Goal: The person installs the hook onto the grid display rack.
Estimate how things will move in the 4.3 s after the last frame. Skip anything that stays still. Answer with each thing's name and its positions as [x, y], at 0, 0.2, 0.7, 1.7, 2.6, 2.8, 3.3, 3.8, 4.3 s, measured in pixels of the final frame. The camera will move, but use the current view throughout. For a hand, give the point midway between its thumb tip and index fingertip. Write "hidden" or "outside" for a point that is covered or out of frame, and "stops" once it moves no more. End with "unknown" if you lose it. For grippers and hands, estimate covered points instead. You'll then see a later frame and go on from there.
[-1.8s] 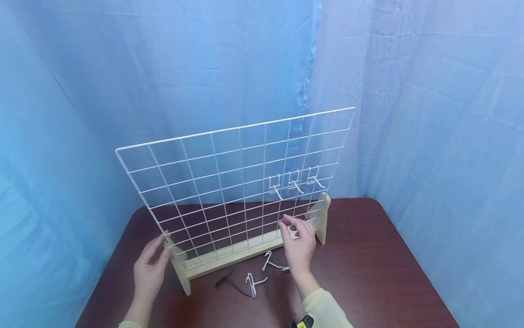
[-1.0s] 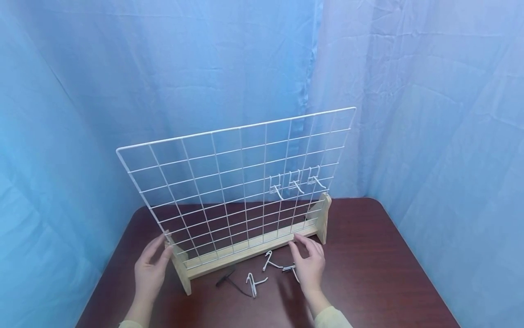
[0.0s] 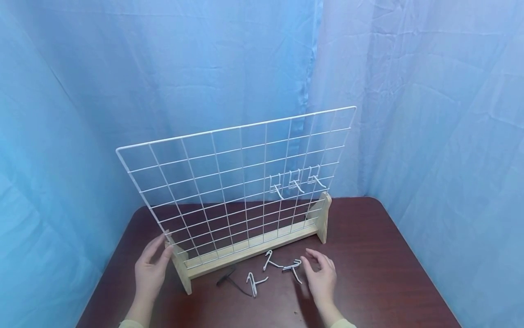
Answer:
white metal hook: [293, 268] [293, 268] [293, 268] [293, 267] [289, 269] [289, 267] [295, 264] [295, 254] [291, 242]
right hand: [308, 252] [310, 255] [306, 264] [300, 272] [302, 271] [302, 269] [306, 260] [307, 251] [303, 239]

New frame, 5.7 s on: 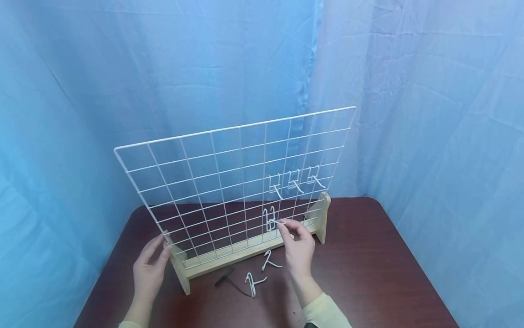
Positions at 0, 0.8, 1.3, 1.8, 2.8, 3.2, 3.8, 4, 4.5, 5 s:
white metal hook: [270, 220] [264, 204] [260, 194] [257, 190] stops
right hand: [285, 221] [276, 208] [273, 198] [268, 194] [266, 199] [268, 204] [276, 218] [277, 222] [281, 239] [283, 250]

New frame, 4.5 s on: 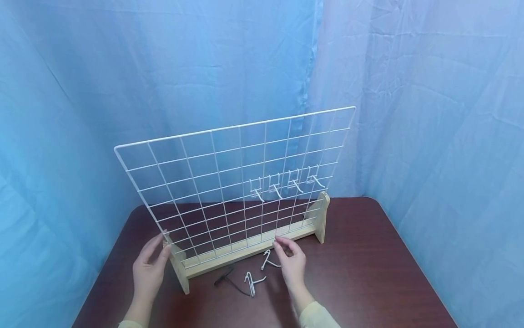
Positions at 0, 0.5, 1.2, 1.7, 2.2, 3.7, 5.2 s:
white metal hook: [268, 260] [268, 260] [268, 260] [268, 260] [268, 260] [270, 261] [276, 236]
right hand: [280, 239] [283, 249] [281, 255] [279, 259] [279, 260] [283, 258] [292, 235]

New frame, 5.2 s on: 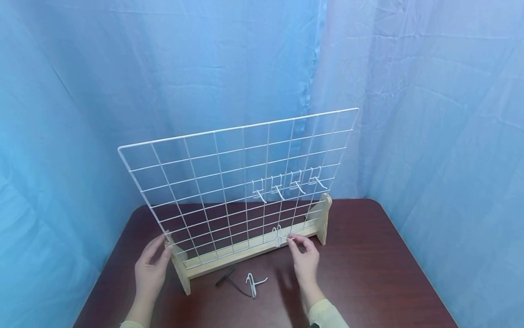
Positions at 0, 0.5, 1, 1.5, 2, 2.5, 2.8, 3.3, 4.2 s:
white metal hook: [278, 237] [294, 225] [308, 211] [311, 200] [304, 203] stops
right hand: [293, 236] [308, 228] [322, 216] [323, 205] [316, 209] [316, 211] [315, 213] [300, 228] [280, 253]

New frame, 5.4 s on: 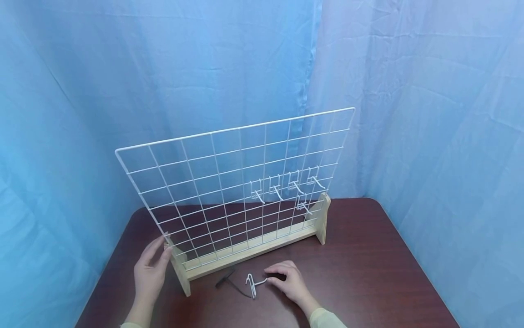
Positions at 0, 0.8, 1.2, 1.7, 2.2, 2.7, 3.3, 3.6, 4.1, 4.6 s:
white metal hook: [254, 284] [254, 284] [254, 284] [254, 284] [255, 285] [255, 285] [256, 281] [260, 273] [268, 253] [275, 237]
right hand: [270, 273] [268, 276] [268, 277] [267, 278] [269, 280] [269, 278] [269, 271] [271, 262] [281, 245] [289, 232]

